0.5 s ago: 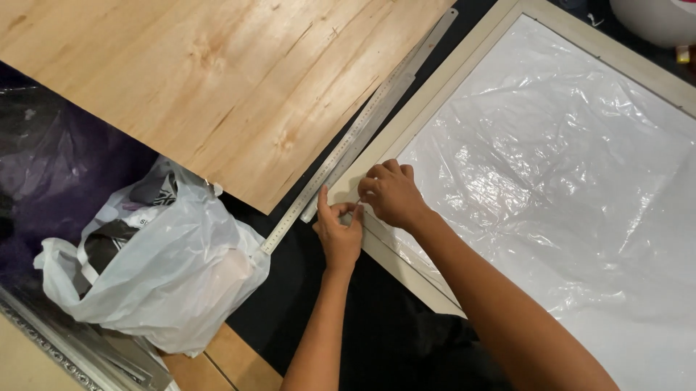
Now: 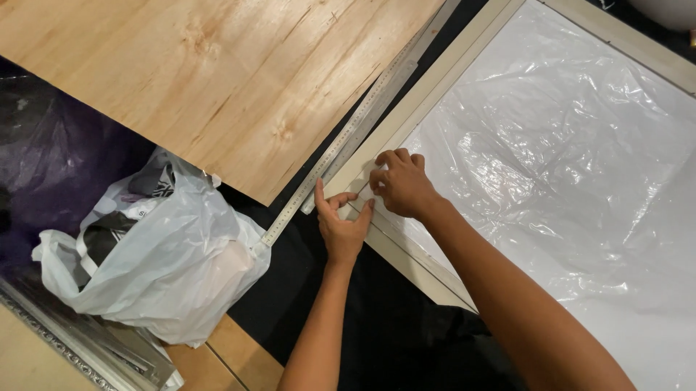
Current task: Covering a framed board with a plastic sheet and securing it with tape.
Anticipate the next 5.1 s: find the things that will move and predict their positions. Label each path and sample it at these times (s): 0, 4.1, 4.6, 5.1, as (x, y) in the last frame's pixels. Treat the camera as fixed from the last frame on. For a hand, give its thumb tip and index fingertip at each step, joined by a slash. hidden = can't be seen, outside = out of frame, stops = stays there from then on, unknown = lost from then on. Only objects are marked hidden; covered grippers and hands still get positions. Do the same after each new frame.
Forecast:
clear plastic sheet: (587, 185) (545, 216) (565, 217) (573, 229)
right hand: (378, 192)/(375, 192) outside outside outside

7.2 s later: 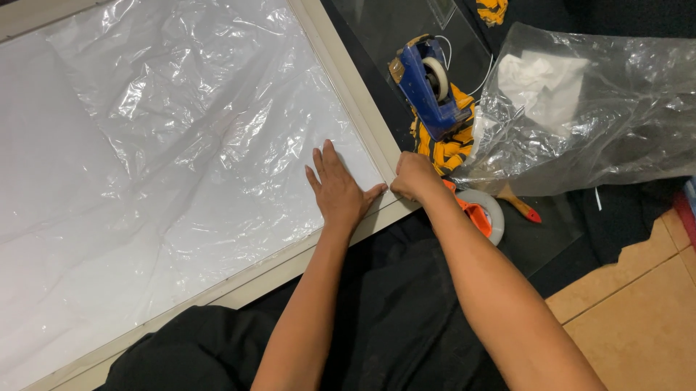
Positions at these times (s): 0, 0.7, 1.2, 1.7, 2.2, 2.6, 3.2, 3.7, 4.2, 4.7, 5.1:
clear plastic sheet: (163, 157) (159, 160) (143, 166) (143, 166) (156, 147) (145, 156) (114, 167) (103, 170) (123, 157) (178, 146) (162, 163)
left hand: (386, 187)/(328, 143) (385, 192)/(332, 133) (361, 182)/(329, 137) (180, 284)/(163, 250) outside outside outside outside outside outside outside
right hand: (404, 186)/(402, 177) (397, 179)/(401, 172) (390, 160)/(387, 152) (188, 252)/(187, 240) outside outside outside outside outside outside (230, 319)/(204, 315)

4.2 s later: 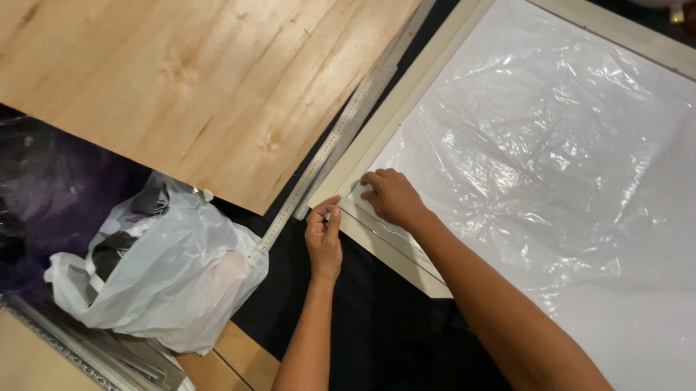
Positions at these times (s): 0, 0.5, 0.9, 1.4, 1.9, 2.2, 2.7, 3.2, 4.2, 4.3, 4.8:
clear plastic sheet: (576, 185) (604, 215) (587, 211) (573, 194) (583, 179) (567, 165) (564, 164) (558, 162) (560, 172) (562, 173) (571, 178)
left hand: (341, 206)/(341, 208) (370, 210)/(329, 199) (357, 204)/(326, 192) (355, 193)/(318, 181) (362, 193)/(316, 181) (363, 193)/(317, 181) (354, 189)/(319, 179) (349, 189)/(322, 184) (349, 186)/(343, 197) (350, 187)/(343, 198) (350, 193)/(329, 189)
right hand: (366, 195)/(366, 185) (462, 228)/(449, 210) outside/(599, 370) (516, 276)/(526, 248) (375, 190)/(363, 174) (364, 183)/(370, 179) (362, 184)/(366, 179) (358, 182)/(365, 177) (359, 181)/(366, 177) (359, 181)/(366, 177) (360, 185)/(364, 160)

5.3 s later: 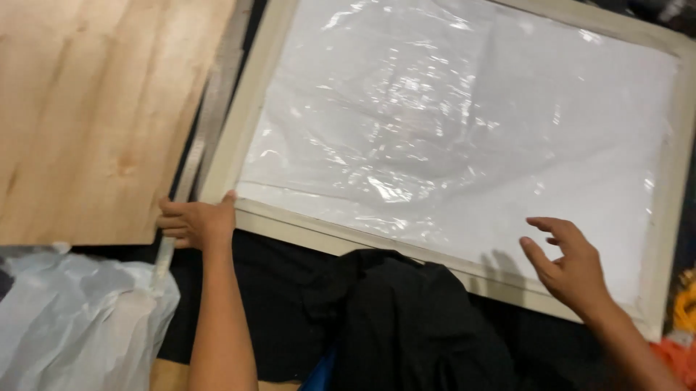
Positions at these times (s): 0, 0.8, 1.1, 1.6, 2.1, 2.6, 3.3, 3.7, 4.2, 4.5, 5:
clear plastic sheet: (457, 136) (491, 145) (493, 147) (493, 147) (493, 147) (493, 147) (466, 146) (463, 149) (466, 152) (466, 155) (471, 146)
left hand: (235, 192)/(177, 206) (467, 303)/(469, 244) (536, 333)/(505, 306) (525, 371)/(464, 352) (457, 329)/(443, 317) (436, 219)/(424, 192) (448, 243)/(444, 182) (452, 236)/(442, 179) (450, 233)/(436, 177) (447, 232)/(436, 175) (414, 249)/(371, 224)
right hand: (523, 246)/(528, 226) (546, 299)/(543, 270) (559, 293)/(558, 270) outside outside outside outside (570, 257)/(562, 232) (466, 275)/(445, 252) (463, 275)/(445, 247) (459, 282)/(442, 245)

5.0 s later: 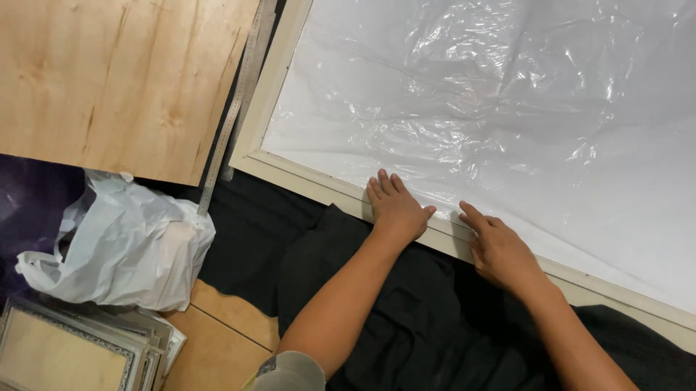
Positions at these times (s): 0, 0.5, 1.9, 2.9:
clear plastic sheet: (511, 92) (510, 89) (495, 103) (483, 110)
left hand: (433, 207)/(393, 177) (426, 200)/(395, 170) (446, 211)/(439, 155) (446, 194)/(450, 157)
right hand: (476, 245)/(463, 204) (478, 237)/(466, 202) (464, 225)/(479, 211) (462, 220)/(475, 208)

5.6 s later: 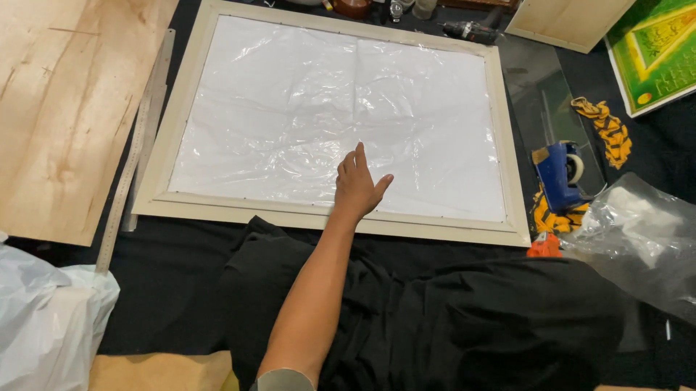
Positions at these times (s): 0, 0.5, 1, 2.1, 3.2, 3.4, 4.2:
clear plastic sheet: (343, 119) (343, 119) (325, 110) (338, 102) (333, 117) (335, 111) (357, 119)
left hand: (390, 177)/(358, 148) (381, 169)/(357, 155) (310, 141)/(268, 130) (328, 142)/(288, 136) (363, 180)/(339, 148) (358, 182)/(333, 150) (378, 176)/(346, 133)

